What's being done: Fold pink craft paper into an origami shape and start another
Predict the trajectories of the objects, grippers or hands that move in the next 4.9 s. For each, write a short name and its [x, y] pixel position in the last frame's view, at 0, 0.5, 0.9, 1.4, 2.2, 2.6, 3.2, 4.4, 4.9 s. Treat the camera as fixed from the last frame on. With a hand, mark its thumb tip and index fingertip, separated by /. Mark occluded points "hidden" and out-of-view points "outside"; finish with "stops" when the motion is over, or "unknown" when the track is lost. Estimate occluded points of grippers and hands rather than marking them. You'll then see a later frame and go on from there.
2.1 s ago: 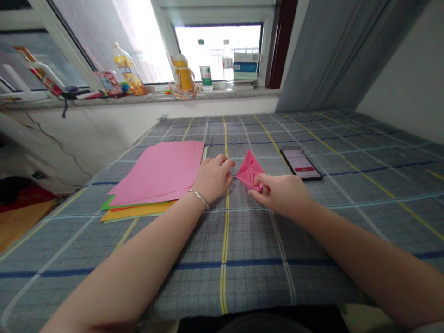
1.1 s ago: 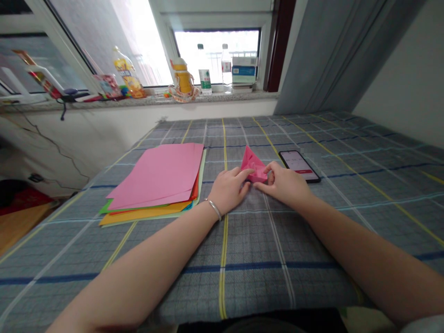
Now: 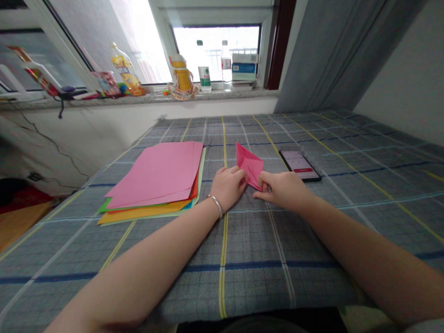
folded pink origami shape: [249, 166] [245, 161] [247, 161] [248, 162] [247, 168] [240, 177] [241, 176] [248, 161] [269, 143]
left hand: [245, 181]/[244, 182] [244, 180]/[242, 181] [243, 178]/[242, 179] [244, 179]/[243, 180] [242, 175]/[243, 170] [218, 167]/[223, 157] [220, 157]/[223, 156] [220, 171]/[225, 152] [225, 176]/[230, 166]
right hand: [254, 195]/[262, 188] [257, 190]/[253, 187] [259, 188]/[255, 183] [258, 188]/[266, 185] [255, 190]/[263, 188] [256, 191]/[262, 188] [256, 190]/[262, 185] [261, 168]/[264, 169] [274, 146]/[280, 146]

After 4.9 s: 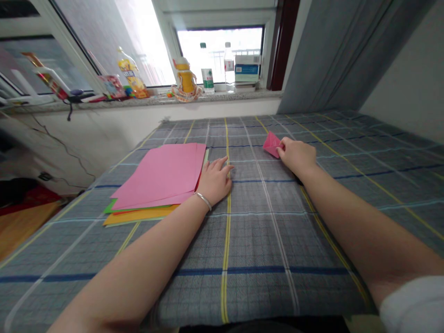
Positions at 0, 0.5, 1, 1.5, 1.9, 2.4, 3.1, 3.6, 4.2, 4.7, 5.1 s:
pink craft paper sheet: [166, 171] [166, 171] [166, 171] [166, 171] [167, 172] [167, 173] [208, 175] [227, 180] [246, 187] stops
left hand: [227, 179]/[233, 168] [231, 182]/[237, 174] [222, 177]/[222, 167] [191, 195]/[188, 181] [193, 194]/[191, 187] [191, 184]/[188, 186] [243, 196]/[239, 195] [239, 199]/[242, 192] [228, 195]/[230, 182] [223, 193]/[230, 187] [212, 201]/[233, 191]
right hand: [278, 148]/[283, 148] [276, 154]/[285, 147] [253, 186]/[253, 178] [250, 187]/[250, 182] [250, 188]/[250, 182] [250, 188]/[250, 182] [250, 193]/[242, 182] [265, 194]/[257, 198] [277, 203]/[267, 198] [281, 198]/[270, 199] [286, 200]/[276, 200]

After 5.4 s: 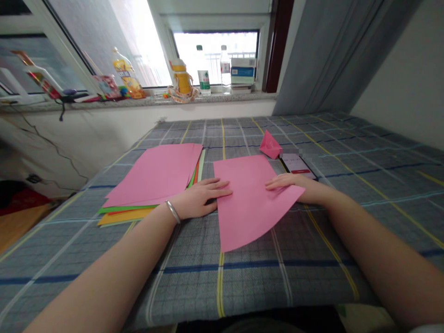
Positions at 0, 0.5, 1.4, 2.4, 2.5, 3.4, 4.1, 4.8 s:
pink craft paper sheet: [248, 191] [249, 188] [252, 173] [249, 184] [249, 184] [248, 184] [245, 186] [246, 188]
left hand: [220, 202]/[233, 193] [218, 200]/[232, 198] [220, 180]/[210, 191] [222, 187]/[221, 183] [222, 187]/[221, 184] [222, 182]/[223, 181] [219, 174]/[215, 173] [220, 173]/[215, 178]
right hand: [277, 197]/[268, 191] [278, 196]/[268, 192] [273, 184]/[281, 194] [269, 181]/[275, 181] [269, 181]/[275, 179] [271, 177]/[274, 177] [268, 176]/[271, 174] [270, 171]/[274, 171]

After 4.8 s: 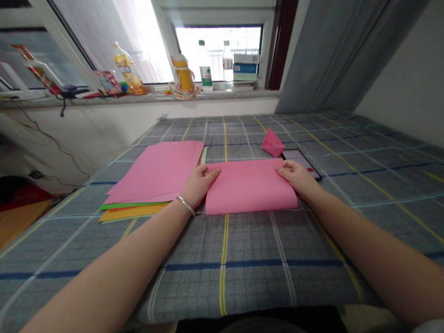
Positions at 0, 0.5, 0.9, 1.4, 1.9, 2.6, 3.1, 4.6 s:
left hand: [222, 170]/[217, 175] [224, 171]/[217, 176] [223, 171]/[222, 163] [223, 172]/[219, 162] [223, 172]/[220, 162] [225, 176]/[225, 172] [224, 173]/[223, 171] [233, 178]/[245, 175]
right hand: [274, 168]/[278, 169] [275, 166]/[280, 168] [276, 166]/[275, 160] [275, 167]/[274, 161] [275, 168]/[273, 162] [273, 171]/[272, 168] [269, 167]/[268, 167] [269, 166]/[265, 168]

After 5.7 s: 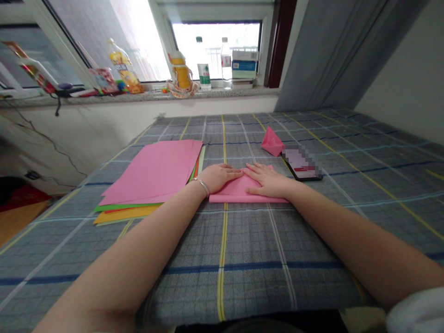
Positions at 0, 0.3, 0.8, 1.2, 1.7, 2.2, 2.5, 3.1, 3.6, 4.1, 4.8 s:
left hand: [232, 179]/[244, 175] [233, 178]/[243, 175] [241, 179]/[242, 175] [242, 183]/[241, 172] [235, 177]/[227, 167] [233, 175]/[225, 172] [231, 174]/[225, 171] [231, 174]/[229, 170] [228, 171]/[226, 171] [236, 177]/[241, 174] [244, 187]/[244, 171]

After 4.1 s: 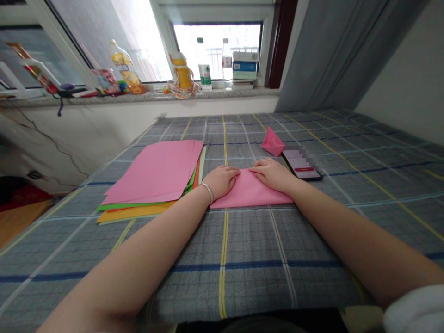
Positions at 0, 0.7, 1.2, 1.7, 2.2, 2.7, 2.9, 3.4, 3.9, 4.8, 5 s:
pink craft paper sheet: [248, 189] [249, 188] [248, 189] [250, 189] [250, 189] [249, 189] [249, 189] [249, 189] [248, 185] [248, 175] [248, 175]
left hand: [237, 176]/[242, 174] [245, 187]/[245, 171] [248, 193]/[246, 173] [251, 209]/[246, 173] [244, 214]/[246, 178] [224, 213]/[230, 178] [219, 213]/[226, 178] [220, 214]/[223, 178] [243, 210]/[251, 188] [248, 191]/[248, 191] [246, 189]/[246, 189]
right hand: [256, 173]/[248, 171] [247, 195]/[246, 169] [248, 201]/[242, 173] [253, 212]/[245, 172] [263, 211]/[254, 172] [277, 210]/[268, 173] [281, 210]/[270, 175] [283, 210]/[270, 176] [259, 209]/[247, 186] [253, 189]/[253, 190] [255, 186]/[256, 190]

